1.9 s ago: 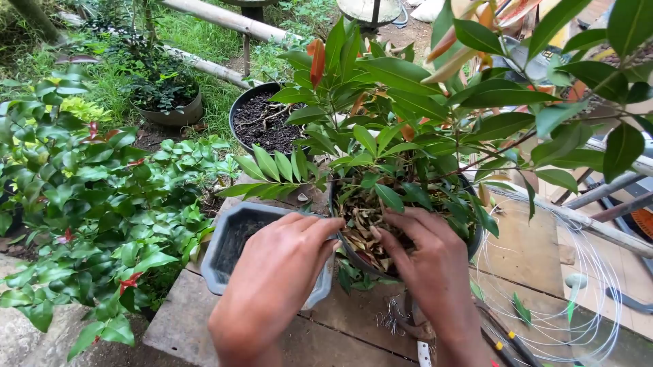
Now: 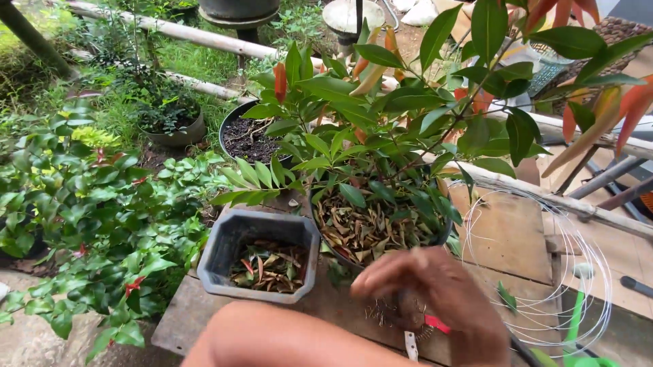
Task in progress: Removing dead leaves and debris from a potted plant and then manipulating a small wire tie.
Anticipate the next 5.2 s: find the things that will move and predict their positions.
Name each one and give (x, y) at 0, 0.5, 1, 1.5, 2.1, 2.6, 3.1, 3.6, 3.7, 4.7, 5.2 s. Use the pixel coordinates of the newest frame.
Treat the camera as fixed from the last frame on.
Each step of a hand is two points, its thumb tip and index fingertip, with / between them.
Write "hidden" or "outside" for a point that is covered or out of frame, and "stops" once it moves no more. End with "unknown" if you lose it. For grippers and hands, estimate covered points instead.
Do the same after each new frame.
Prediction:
right hand: (408, 249)/(363, 280) (351, 226)/(347, 207) (366, 218)/(359, 209) (368, 222)/(364, 209) (358, 223)/(355, 215) (362, 224)/(365, 217) (369, 226)/(373, 221) (362, 233)/(364, 222) (362, 234)/(364, 223) (339, 246)/(335, 233) (335, 244)/(334, 231)

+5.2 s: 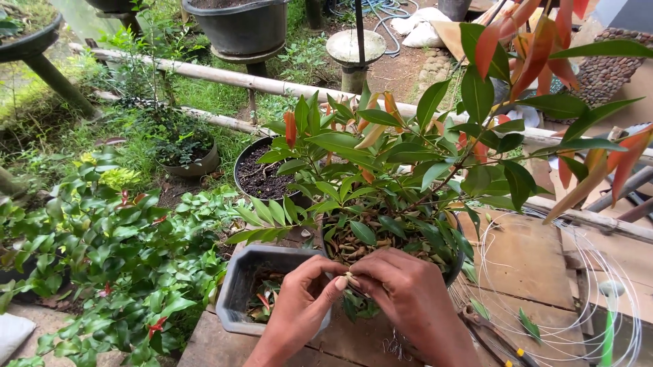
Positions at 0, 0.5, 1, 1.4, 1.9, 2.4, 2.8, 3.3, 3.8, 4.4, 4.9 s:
small pale dried leaf: (351, 278) (342, 283) (281, 281) hidden hidden hidden hidden hidden hidden hidden hidden
brown dried leaf: hidden hidden hidden hidden hidden hidden (358, 259) (367, 262) (311, 270) hidden hidden
yellowish dried leaf: hidden hidden hidden hidden hidden hidden hidden hidden hidden (338, 277) (281, 273)
left hand: (348, 277)/(351, 272) (340, 283)/(341, 272) (280, 290)/(276, 284) (302, 292)/(298, 278) (362, 269)/(348, 239) (354, 256)/(351, 242) (358, 248)/(351, 246) (368, 252)/(360, 248) (306, 260)/(303, 248) (332, 285)/(327, 261) (277, 281)/(274, 267)
right hand: (353, 281)/(351, 268) (344, 284)/(340, 270) (352, 281)/(351, 254) (366, 259)/(356, 248) (402, 294)/(393, 252) (388, 269)/(385, 243) (378, 269)/(377, 251) (378, 262)/(378, 255) (384, 260)/(385, 255) (346, 281)/(345, 270) (413, 272)/(413, 254)

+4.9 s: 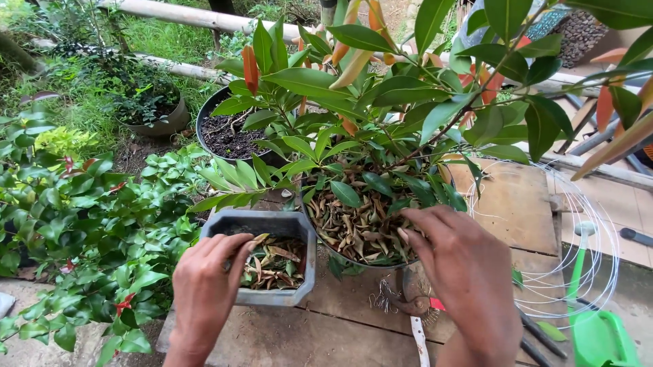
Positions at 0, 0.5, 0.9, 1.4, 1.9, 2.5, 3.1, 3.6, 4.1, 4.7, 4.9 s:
orange-brown dried leaf: hidden hidden hidden hidden hidden hidden (361, 218) (363, 220) (298, 236) hidden hidden
left hand: (254, 249)/(249, 235) (348, 255)/(330, 206) (350, 227)/(341, 201) (329, 223)/(343, 205) (354, 244)/(352, 215) (357, 225)/(350, 217) (349, 225)/(351, 218) (361, 236)/(353, 224) (289, 248)/(285, 238) (313, 244)/(308, 227) (321, 240)/(320, 230)
right hand: (401, 234)/(401, 214) (379, 238)/(362, 203) (388, 246)/(380, 209) (394, 233)/(388, 210) (379, 233)/(379, 216) (393, 231)/(393, 220) (379, 224)/(385, 217) (366, 229)/(365, 219) (357, 248)/(355, 226) (366, 243)/(363, 226) (349, 250)/(347, 246)

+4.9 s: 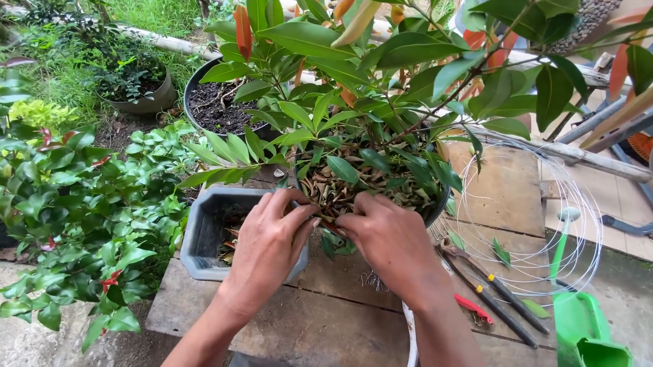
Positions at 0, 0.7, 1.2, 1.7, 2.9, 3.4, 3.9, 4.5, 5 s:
left hand: (316, 218)/(315, 208) (320, 217)/(321, 213) (324, 201)/(321, 185) (322, 195)/(323, 192) (336, 189)/(331, 175) (350, 196)/(345, 182) (349, 200)/(353, 192) (340, 191)/(338, 186) (335, 198)/(343, 184)
right hand: (344, 229)/(342, 224) (351, 220)/(345, 204) (354, 214)/(349, 200) (354, 205)/(347, 194) (388, 230)/(383, 194) (373, 224)/(372, 193) (385, 210)/(383, 195) (399, 222)/(400, 197) (400, 227)/(408, 191)

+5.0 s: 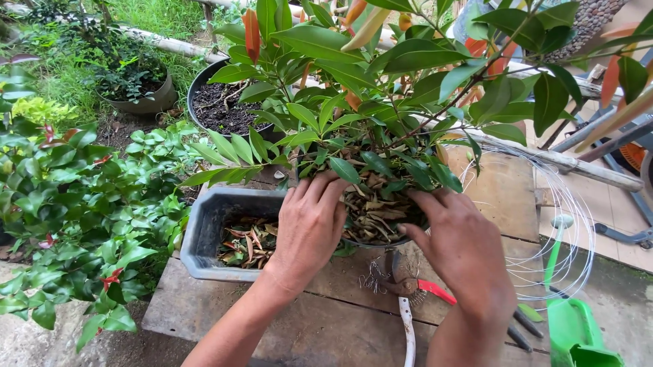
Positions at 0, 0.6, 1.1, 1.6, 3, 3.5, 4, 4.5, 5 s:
left hand: (338, 199)/(346, 185) (376, 232)/(357, 182) (348, 194)/(340, 176) (313, 217)/(330, 199) (331, 215)/(328, 201) (319, 202)/(315, 185) (347, 194)/(335, 176) (333, 191)/(333, 187) (334, 219)/(335, 198)
right hand: (400, 228)/(409, 193) (388, 209)/(373, 184) (370, 238)/(375, 186) (374, 213)/(365, 187) (367, 213)/(371, 201) (356, 222)/(357, 209) (367, 211)/(376, 208) (365, 216)/(365, 198) (364, 215)/(360, 209)

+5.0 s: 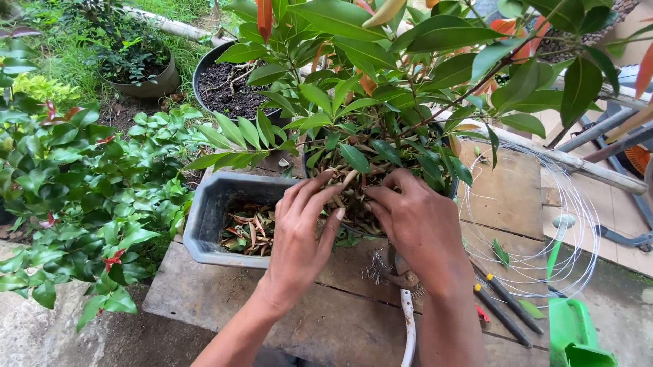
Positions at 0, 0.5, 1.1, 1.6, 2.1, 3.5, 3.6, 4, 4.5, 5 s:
left hand: (340, 207)/(343, 186) (356, 208)/(353, 195) (259, 202)/(252, 193) (297, 211)/(290, 186) (352, 212)/(343, 175) (320, 196)/(322, 191) (318, 195)/(321, 186) (308, 194)/(315, 185) (321, 180)/(314, 156) (376, 212)/(349, 172)
right hand: (371, 204)/(367, 199) (372, 203)/(375, 202) (417, 219)/(413, 196) (377, 210)/(365, 180) (372, 220)/(371, 182) (376, 200)/(378, 185) (379, 197)/(379, 184) (339, 201)/(340, 193) (371, 218)/(363, 191) (387, 223)/(398, 179)

